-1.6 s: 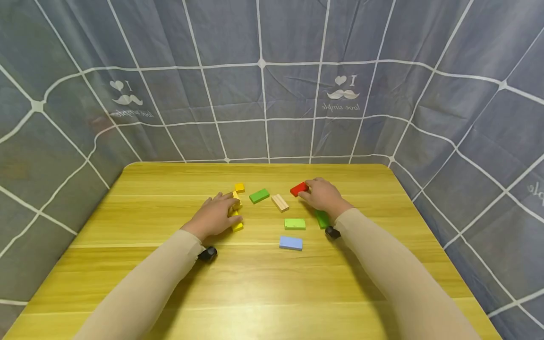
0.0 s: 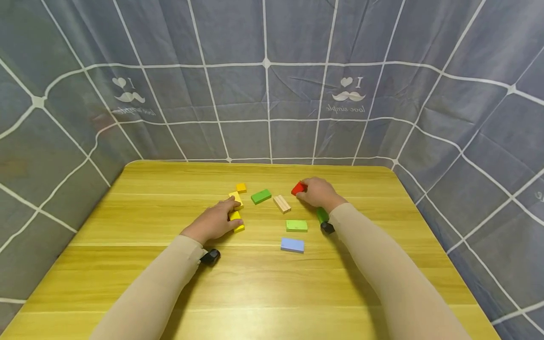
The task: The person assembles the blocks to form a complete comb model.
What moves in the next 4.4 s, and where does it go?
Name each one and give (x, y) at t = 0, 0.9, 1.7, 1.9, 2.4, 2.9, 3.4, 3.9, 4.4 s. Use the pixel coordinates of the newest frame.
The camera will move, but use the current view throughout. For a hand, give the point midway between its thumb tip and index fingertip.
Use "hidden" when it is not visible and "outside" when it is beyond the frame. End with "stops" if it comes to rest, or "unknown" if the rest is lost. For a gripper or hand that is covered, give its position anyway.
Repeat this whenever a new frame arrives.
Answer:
right hand: (296, 189) (289, 183) (288, 182) (288, 181) (300, 187) (312, 202) (317, 209) stops

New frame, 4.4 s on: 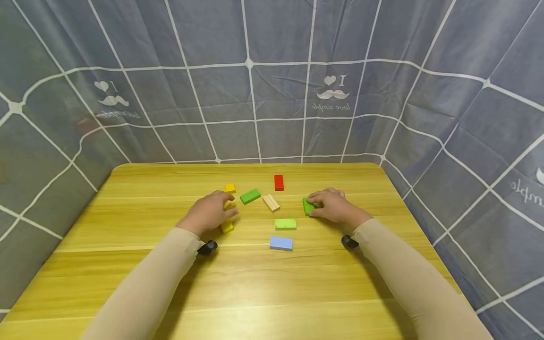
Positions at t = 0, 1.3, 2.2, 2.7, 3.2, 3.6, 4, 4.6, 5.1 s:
natural wood block: (271, 202) (272, 201) (279, 200) stops
left hand: (233, 206) (269, 206) (275, 201) (277, 199) (278, 197) (278, 197) (277, 196) (255, 193) (249, 196)

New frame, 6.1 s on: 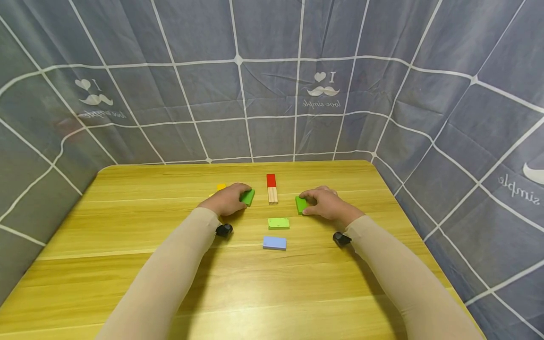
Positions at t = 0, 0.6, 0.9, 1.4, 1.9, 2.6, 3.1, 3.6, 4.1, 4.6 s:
green block: (247, 197) (253, 205) (260, 211) (265, 214) (270, 214) (271, 213) (273, 213) stops
lime green block: (279, 223) (279, 223) (279, 223) (281, 223) (286, 223) stops
left hand: (246, 196) (252, 205) (258, 212) (263, 215) (268, 215) (268, 215) (271, 214) stops

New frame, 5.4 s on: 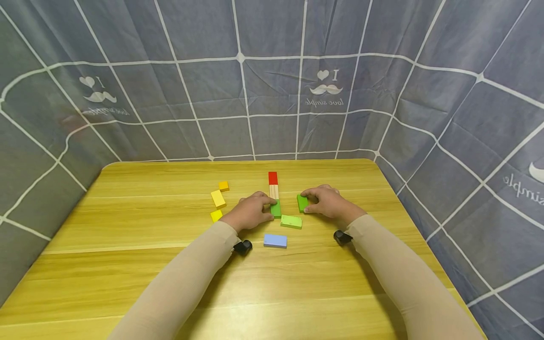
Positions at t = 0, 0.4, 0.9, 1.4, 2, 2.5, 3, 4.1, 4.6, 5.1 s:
small orange-yellow square block: (224, 185) (224, 185) (224, 185) (224, 185) (224, 185) (223, 185) (223, 185) (228, 187) (243, 198) (251, 208)
left hand: (273, 210) (273, 210) (266, 204) (237, 185) (219, 184) (220, 185) (219, 185) (224, 186) (239, 198) (247, 207)

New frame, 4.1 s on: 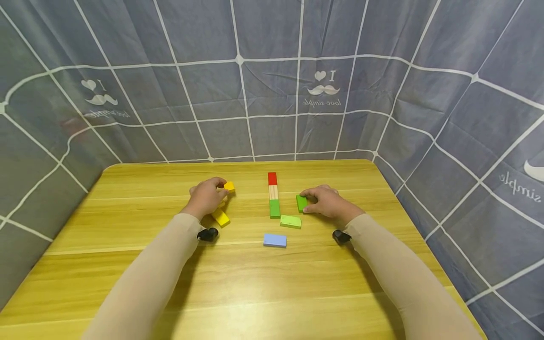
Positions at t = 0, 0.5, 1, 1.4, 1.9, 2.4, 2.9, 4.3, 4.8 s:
small orange-yellow square block: (230, 187) (245, 197) (252, 207) (257, 213) (263, 219) (266, 221) (269, 222) (274, 220) (275, 221)
left hand: (224, 187) (240, 198) (248, 207) (253, 213) (259, 219) (263, 222) (266, 223) stops

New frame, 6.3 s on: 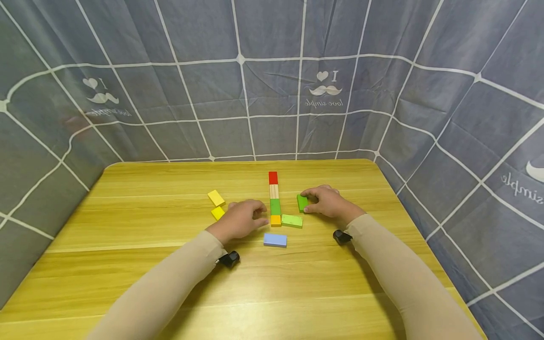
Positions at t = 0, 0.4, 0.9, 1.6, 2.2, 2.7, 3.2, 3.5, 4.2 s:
left hand: (265, 218) (255, 220) (253, 232) (265, 239) (266, 241) (267, 239) (277, 245) (282, 249) (274, 247)

